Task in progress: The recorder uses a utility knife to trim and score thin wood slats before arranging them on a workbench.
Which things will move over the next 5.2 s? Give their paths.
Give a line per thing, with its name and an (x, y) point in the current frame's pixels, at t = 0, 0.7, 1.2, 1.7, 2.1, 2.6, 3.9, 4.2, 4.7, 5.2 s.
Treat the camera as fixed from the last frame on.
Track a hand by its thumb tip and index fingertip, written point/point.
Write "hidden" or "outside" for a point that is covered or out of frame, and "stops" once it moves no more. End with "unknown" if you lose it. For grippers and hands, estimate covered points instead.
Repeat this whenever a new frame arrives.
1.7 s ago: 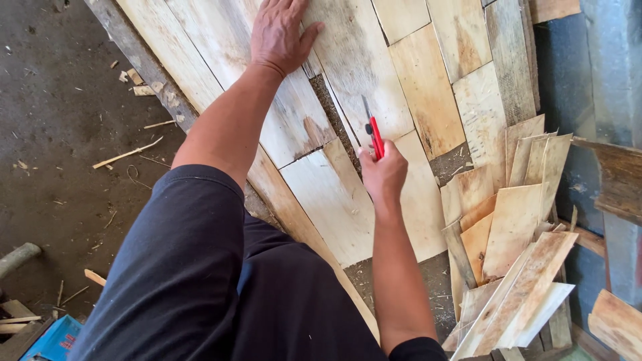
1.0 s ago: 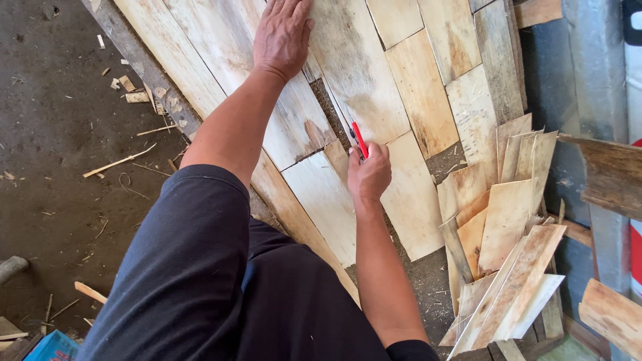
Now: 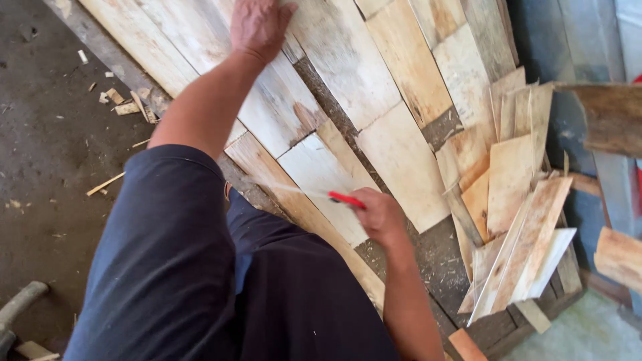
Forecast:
red utility knife: (345, 200) (405, 216) (412, 220) (396, 194) (395, 183) (370, 144) (372, 146) (415, 203) (418, 220) (408, 226)
right hand: (349, 204)/(347, 201) (397, 223)/(400, 217) (404, 229)/(408, 223) (391, 201)/(397, 198) (389, 188)/(396, 182) (376, 160)/(375, 143) (381, 161)/(381, 145) (404, 210)/(408, 206) (405, 218)/(407, 216) (402, 218)/(403, 221)

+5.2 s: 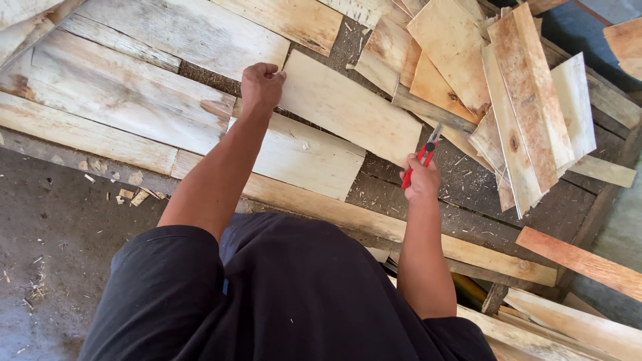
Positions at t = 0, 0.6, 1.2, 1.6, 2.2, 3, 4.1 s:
red utility knife: (422, 156) (398, 113) (320, 92) (331, 89) (308, 61) (300, 25) (296, 38)
wide cream wood slat: (349, 107) (306, 106) (272, 80) stops
left hand: (282, 73)/(274, 69) (243, 166)/(240, 151) (275, 160)/(268, 150) (265, 176)/(261, 181) (282, 155)/(290, 98) stops
right hand: (411, 154)/(414, 156) (391, 109)/(389, 111) (302, 113)/(311, 106) (314, 108)/(322, 103) (311, 85)/(320, 49) (305, 65)/(309, 21) (301, 75)/(305, 34)

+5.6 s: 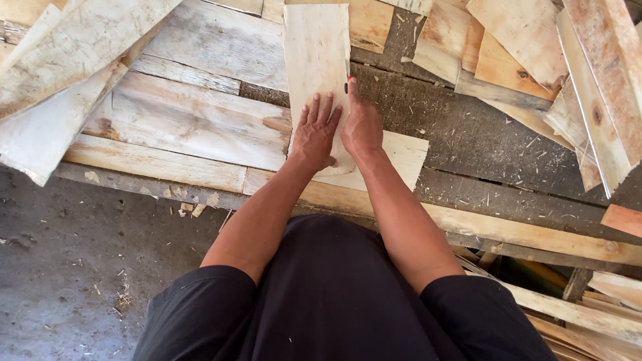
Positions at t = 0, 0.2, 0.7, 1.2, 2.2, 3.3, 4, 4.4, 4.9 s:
red utility knife: (349, 80) (348, 82) (349, 93) (353, 116) (356, 169) (351, 52) (344, 34) (346, 40) (348, 88)
right hand: (351, 116)/(355, 78) (352, 116)/(355, 79) (354, 129)/(356, 90) (355, 152)/(359, 114) (360, 201)/(363, 166) (355, 76)/(359, 38) (352, 62)/(353, 23) (355, 71)/(354, 31) (353, 118)/(354, 79)

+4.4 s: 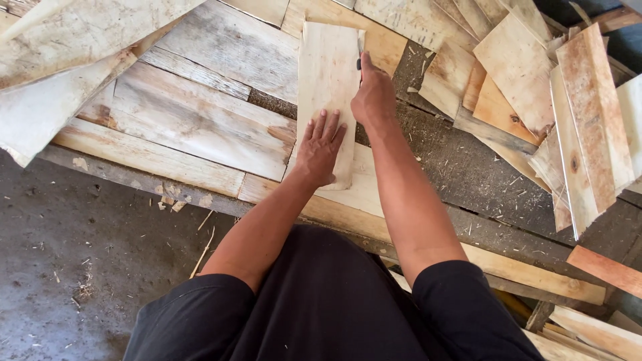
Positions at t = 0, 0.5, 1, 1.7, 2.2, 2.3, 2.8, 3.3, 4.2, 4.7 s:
red utility knife: (361, 59) (358, 106) (357, 143) (367, 160) (358, 143) (358, 145) (359, 157) (358, 179) (368, 153) (358, 145)
right hand: (366, 89)/(370, 52) (358, 134)/(364, 97) (358, 170)/(362, 136) (363, 181)/(371, 152) (356, 166)/(364, 136) (356, 168)/(364, 138) (359, 181)/(362, 150) (359, 203)/(363, 172) (366, 172)/(373, 143) (359, 167)/(364, 138)

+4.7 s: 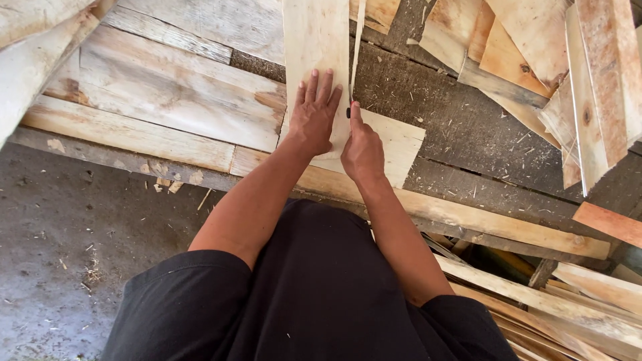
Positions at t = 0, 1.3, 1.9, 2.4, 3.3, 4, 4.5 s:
red utility knife: (350, 108) (361, 164) (350, 109) (351, 179) (455, 177) stops
wide cream wood slat: (317, 62) (316, 64) (315, 63) (316, 62) (319, 60) (331, 63) (334, 55)
thin tapered wood strip: (358, 40) (358, 40) (358, 40) (358, 40) (358, 40) (363, 36) (366, 112)
left hand: (329, 147)/(337, 84) (329, 150)/(338, 85) (328, 148)/(337, 84) (329, 147)/(338, 83) (329, 147)/(334, 71) (343, 128)/(312, 70) (314, 101)/(292, 99)
right hand: (353, 134)/(357, 102) (367, 177)/(366, 148) (353, 128)/(357, 98) (359, 198)/(359, 166) (389, 128)/(389, 125) (357, 106)/(360, 106) (368, 112)/(369, 112)

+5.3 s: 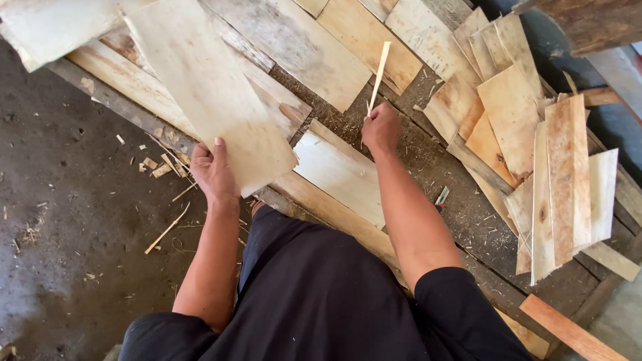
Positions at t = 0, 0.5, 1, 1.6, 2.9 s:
wide cream wood slat: (211, 95) (130, 82) (304, 93) (480, 128) (525, 141)
whitish wood slat with tan edge: (339, 172) (339, 172) (339, 172) (361, 173) (357, 164)
left hand: (220, 139)/(222, 143) (142, 124)/(153, 140) (292, 130)/(295, 143) (323, 125)/(311, 115) (310, 113)/(308, 102)
right hand: (367, 117)/(373, 117) (295, 181)/(293, 165) (344, 180)/(344, 161) (466, 219)/(474, 210) (487, 217)/(488, 213)

